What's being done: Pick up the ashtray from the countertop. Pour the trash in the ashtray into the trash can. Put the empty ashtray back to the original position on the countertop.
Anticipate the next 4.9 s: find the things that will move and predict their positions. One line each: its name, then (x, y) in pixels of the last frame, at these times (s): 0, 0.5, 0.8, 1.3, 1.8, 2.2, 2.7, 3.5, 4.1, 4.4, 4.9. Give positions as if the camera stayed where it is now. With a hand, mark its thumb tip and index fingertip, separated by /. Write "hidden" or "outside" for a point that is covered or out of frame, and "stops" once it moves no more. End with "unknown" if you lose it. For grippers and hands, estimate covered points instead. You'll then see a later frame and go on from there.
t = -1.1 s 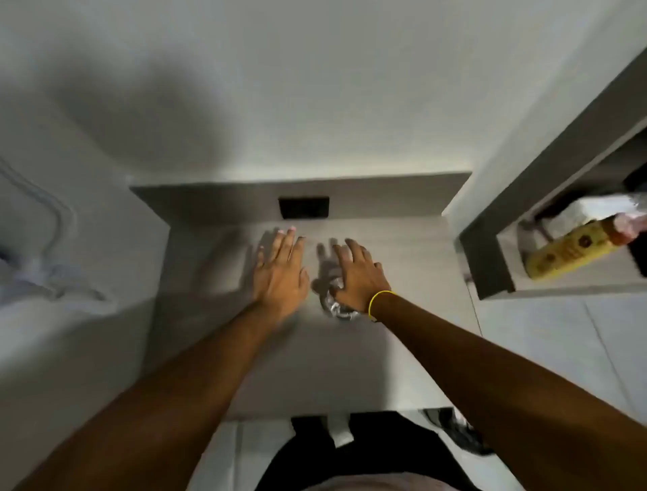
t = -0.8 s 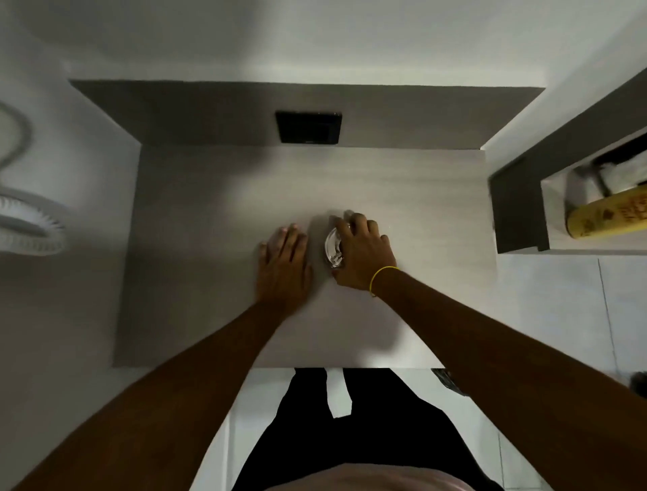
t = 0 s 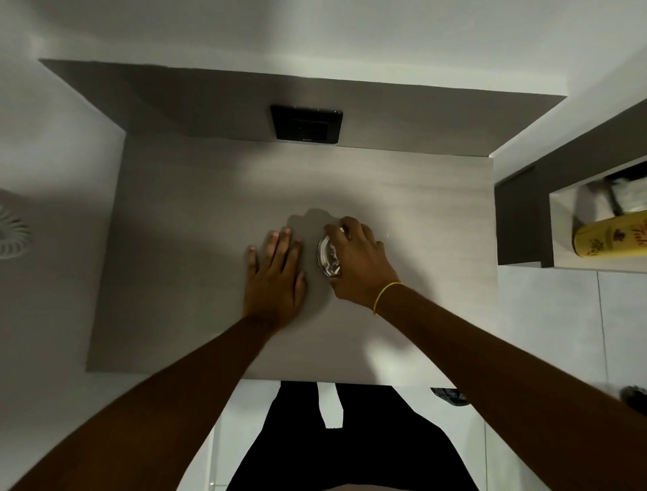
steel ashtray lid with center hole: (341, 254) (392, 222) (394, 224) stops
round steel ashtray bowl: hidden (342, 253) (342, 253) (344, 253) (526, 369) (517, 388) (493, 369) (485, 366) (526, 381) (527, 330) (369, 258)
left hand: (301, 272)/(294, 239) (300, 273)/(293, 239) (299, 273)/(294, 241) (351, 374)/(371, 348) (400, 354)/(428, 336) (400, 351)/(427, 335) (403, 352)/(424, 334) (402, 353)/(424, 337) (393, 347)/(424, 325) (405, 333)/(421, 301) (306, 269)/(293, 236)
right hand: (331, 281)/(329, 227) (372, 248)/(394, 198) (377, 239)/(396, 212) (372, 265)/(371, 237) (534, 388)/(562, 373) (515, 393)/(539, 373) (499, 382)/(500, 355) (490, 373)/(489, 349) (527, 395)/(537, 397) (526, 345)/(547, 349) (378, 271)/(395, 259)

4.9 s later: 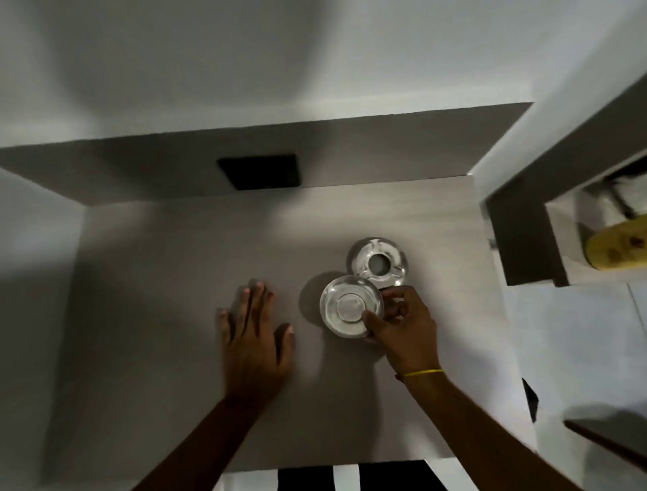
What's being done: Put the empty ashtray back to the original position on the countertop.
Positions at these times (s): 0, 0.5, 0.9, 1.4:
round steel ashtray bowl: (351, 306) (321, 306) stops
right hand: (364, 320)/(381, 304) (350, 292)/(362, 283) (350, 300)/(354, 253) (335, 308)/(353, 252)

